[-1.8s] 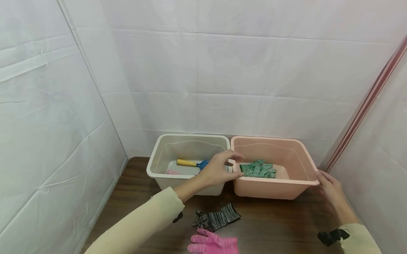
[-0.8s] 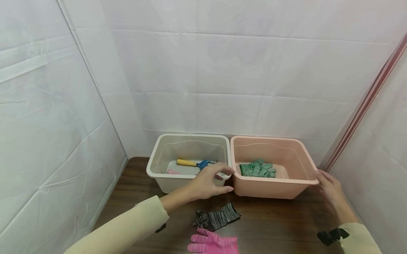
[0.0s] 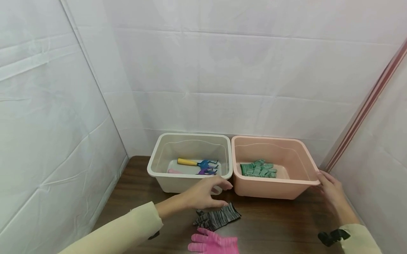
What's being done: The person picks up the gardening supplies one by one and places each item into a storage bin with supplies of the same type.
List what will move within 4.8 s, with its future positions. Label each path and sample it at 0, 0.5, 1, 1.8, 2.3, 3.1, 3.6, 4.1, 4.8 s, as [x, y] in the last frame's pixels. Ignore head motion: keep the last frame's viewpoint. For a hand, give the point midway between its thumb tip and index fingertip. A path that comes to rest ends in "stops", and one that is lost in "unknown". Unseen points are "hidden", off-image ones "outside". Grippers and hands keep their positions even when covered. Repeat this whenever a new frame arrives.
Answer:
black and gray striped glove: [218, 218] [218, 218] [218, 218] [218, 217] [219, 216] [219, 211] [219, 209] stops
left hand: [225, 192] [219, 201] [216, 204] [214, 210] [215, 210] [214, 206] [215, 203] [215, 201] [215, 199]

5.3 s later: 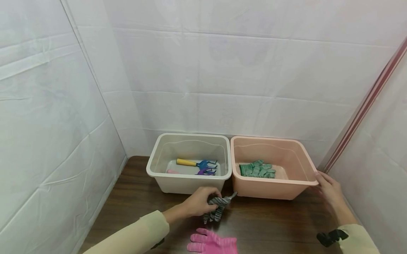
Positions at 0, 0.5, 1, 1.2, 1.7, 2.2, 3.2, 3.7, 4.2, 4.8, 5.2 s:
black and gray striped glove: [219, 205] [220, 205] [221, 203] [221, 201] [223, 201] [227, 198] [234, 191] [237, 188] [242, 184] [247, 175] [249, 170]
left hand: [215, 199] [216, 199] [216, 196] [217, 195] [220, 195] [222, 192] [229, 186] [232, 183] [236, 179] [241, 171] [242, 166]

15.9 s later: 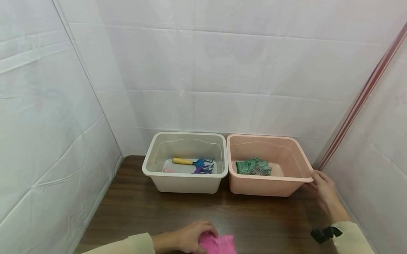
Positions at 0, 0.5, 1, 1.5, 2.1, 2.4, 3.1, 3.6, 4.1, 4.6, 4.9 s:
pink glove: [214, 245] [215, 245] [216, 245] [216, 244] [219, 235] [220, 227] [225, 217] [227, 212] [228, 208] [231, 202] [233, 198]
left hand: [209, 239] [208, 239] [208, 237] [207, 236] [210, 225] [210, 217] [214, 209] [215, 205] [216, 201] [219, 196] [221, 192]

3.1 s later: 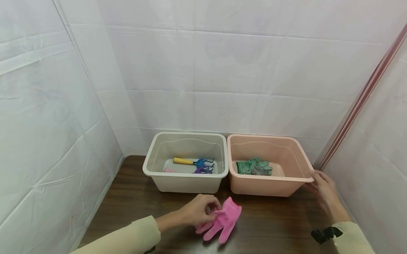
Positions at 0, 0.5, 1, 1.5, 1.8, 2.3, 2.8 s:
pink glove: [225, 217] [227, 212] [228, 208] [231, 201] [233, 198] [237, 187] [241, 176]
left hand: [214, 209] [215, 205] [216, 200] [219, 195] [222, 192] [226, 183] [228, 172]

